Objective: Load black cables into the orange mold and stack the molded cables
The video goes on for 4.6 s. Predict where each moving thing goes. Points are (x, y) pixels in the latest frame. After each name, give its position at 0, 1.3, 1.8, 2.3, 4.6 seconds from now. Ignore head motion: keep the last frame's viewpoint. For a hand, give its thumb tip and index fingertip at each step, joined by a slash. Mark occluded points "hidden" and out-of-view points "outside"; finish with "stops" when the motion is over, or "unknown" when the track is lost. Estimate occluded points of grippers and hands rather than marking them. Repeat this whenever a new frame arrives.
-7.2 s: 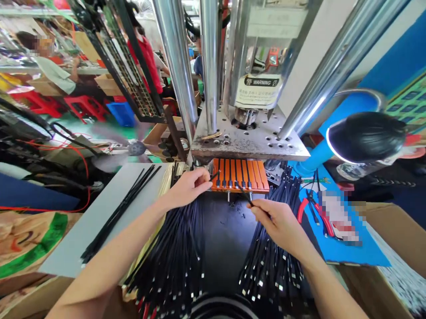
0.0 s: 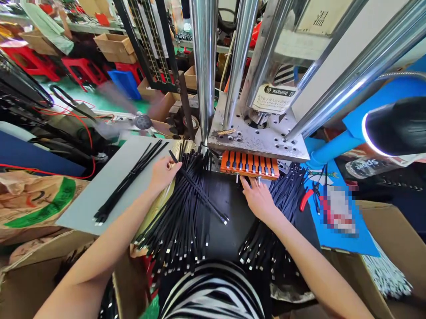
right hand: (244, 192)/(240, 179) (297, 210)/(291, 209) (296, 201)/(292, 200) (298, 201)/(292, 201) (284, 138)/(281, 137)

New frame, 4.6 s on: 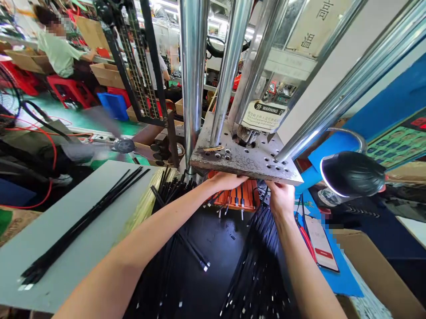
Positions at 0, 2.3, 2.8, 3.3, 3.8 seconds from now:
pair of black flat cables: (181, 233) (219, 184) (215, 189) (219, 190) (219, 190)
left hand: (251, 174)/(254, 172) (211, 206)/(218, 200) (223, 177)/(221, 171) (216, 174)/(216, 168) (189, 191)/(184, 193)
right hand: (266, 173)/(263, 171) (220, 171)/(218, 177) (224, 179)/(223, 181) (247, 190)/(250, 190) (275, 219)/(281, 221)

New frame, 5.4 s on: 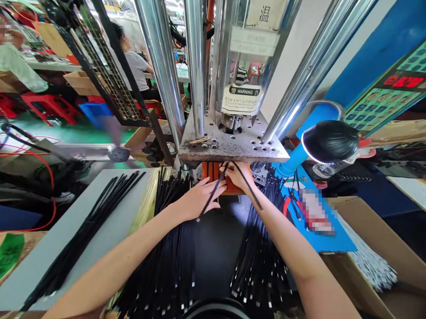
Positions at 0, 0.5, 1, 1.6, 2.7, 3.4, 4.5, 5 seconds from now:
pair of black flat cables: (228, 168) (219, 180) (223, 175) stops
pair of black flat cables: hidden hidden hidden hidden (226, 199) (245, 181) (235, 178) (237, 178)
left hand: (220, 204)/(226, 192) (227, 170)/(225, 167) unknown
right hand: (222, 168)/(223, 175) (229, 170)/(228, 171) (245, 175)/(247, 176) (268, 195)/(267, 197) (216, 212)/(218, 216) (234, 168)/(238, 176) (238, 171)/(239, 171) (243, 174)/(242, 177)

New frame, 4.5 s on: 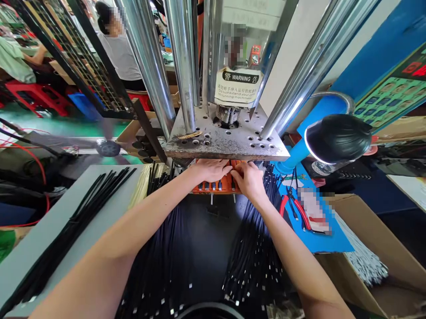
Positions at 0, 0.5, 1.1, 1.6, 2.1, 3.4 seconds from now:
left hand: (231, 166)/(227, 164) (231, 182)/(233, 167) (233, 160)/(230, 160) (214, 160)/(212, 158) (174, 173)/(168, 178) (297, 182)/(251, 173)
right hand: (233, 168)/(235, 168) (238, 172)/(238, 175) (227, 175)/(235, 176) (253, 173)/(257, 181) (265, 191)/(269, 200) (225, 230)/(221, 233)

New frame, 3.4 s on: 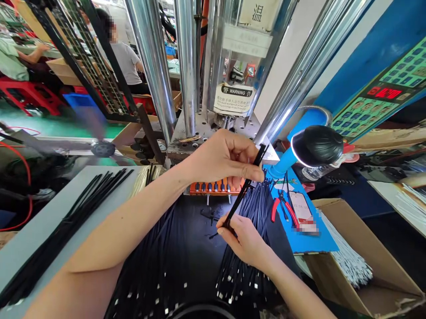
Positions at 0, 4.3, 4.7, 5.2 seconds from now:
pair of black flat cables: (242, 192) (238, 183) stops
left hand: (279, 178)/(244, 172) (169, 201)/(167, 198) (185, 186)/(179, 187) (175, 191)/(170, 193)
right hand: (220, 229)/(217, 231) (286, 218)/(284, 227) (269, 210)/(269, 220) (235, 235)/(235, 241)

